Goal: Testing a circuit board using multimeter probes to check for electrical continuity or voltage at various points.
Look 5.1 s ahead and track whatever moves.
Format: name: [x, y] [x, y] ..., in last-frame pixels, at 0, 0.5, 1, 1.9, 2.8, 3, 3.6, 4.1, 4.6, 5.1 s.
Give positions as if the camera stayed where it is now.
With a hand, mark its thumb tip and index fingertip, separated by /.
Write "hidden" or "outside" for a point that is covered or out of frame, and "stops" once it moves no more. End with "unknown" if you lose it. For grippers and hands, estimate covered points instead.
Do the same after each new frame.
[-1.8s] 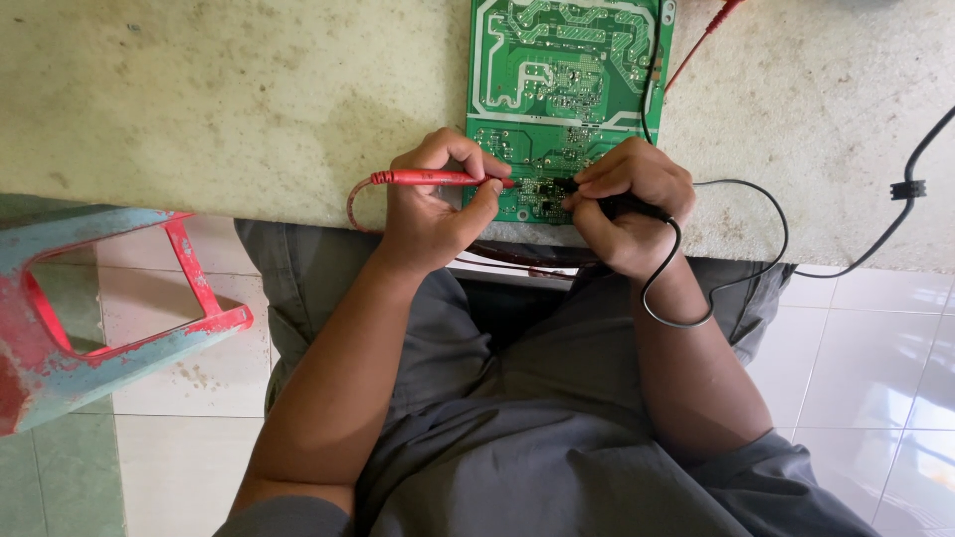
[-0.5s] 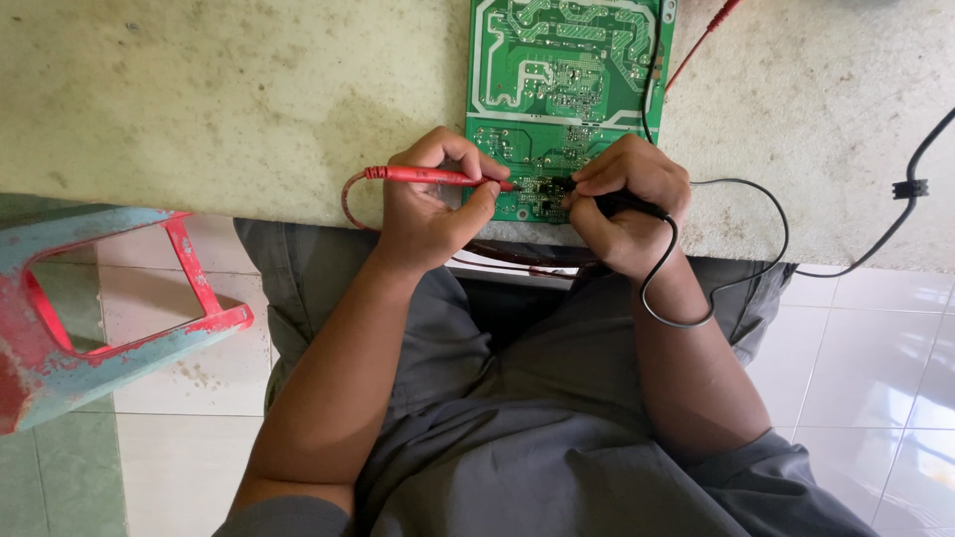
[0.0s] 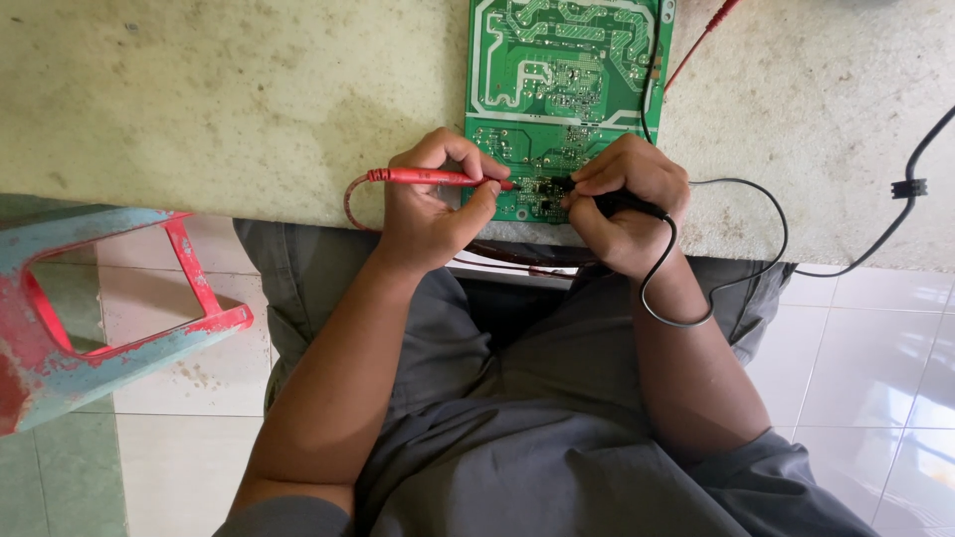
black multimeter probe: [615, 200] [613, 199] [604, 219] stops
right hand: [575, 187]/[585, 197] [578, 186]/[584, 198] [564, 208]/[574, 219] stops

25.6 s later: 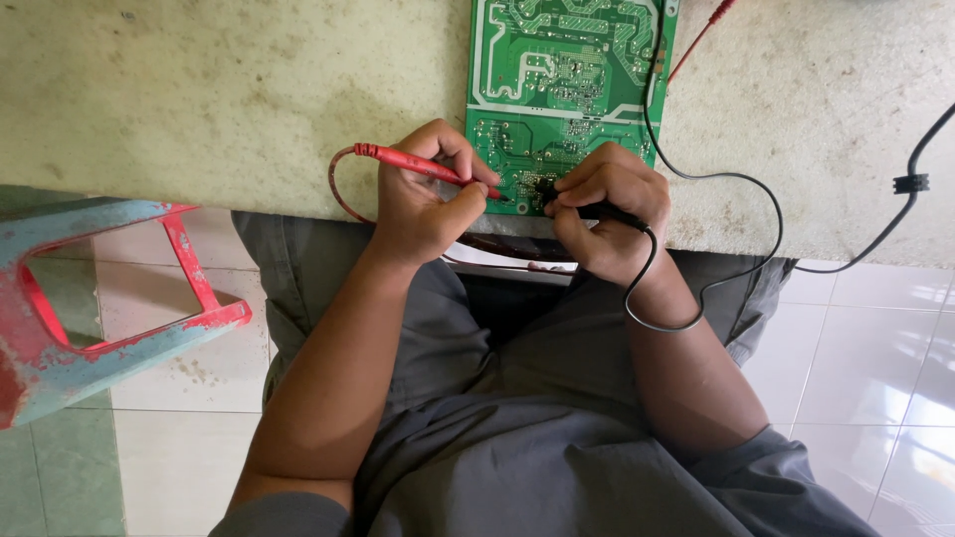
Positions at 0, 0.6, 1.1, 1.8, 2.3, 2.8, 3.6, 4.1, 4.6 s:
left hand: [485, 187]/[465, 183] [479, 168]/[458, 169] stops

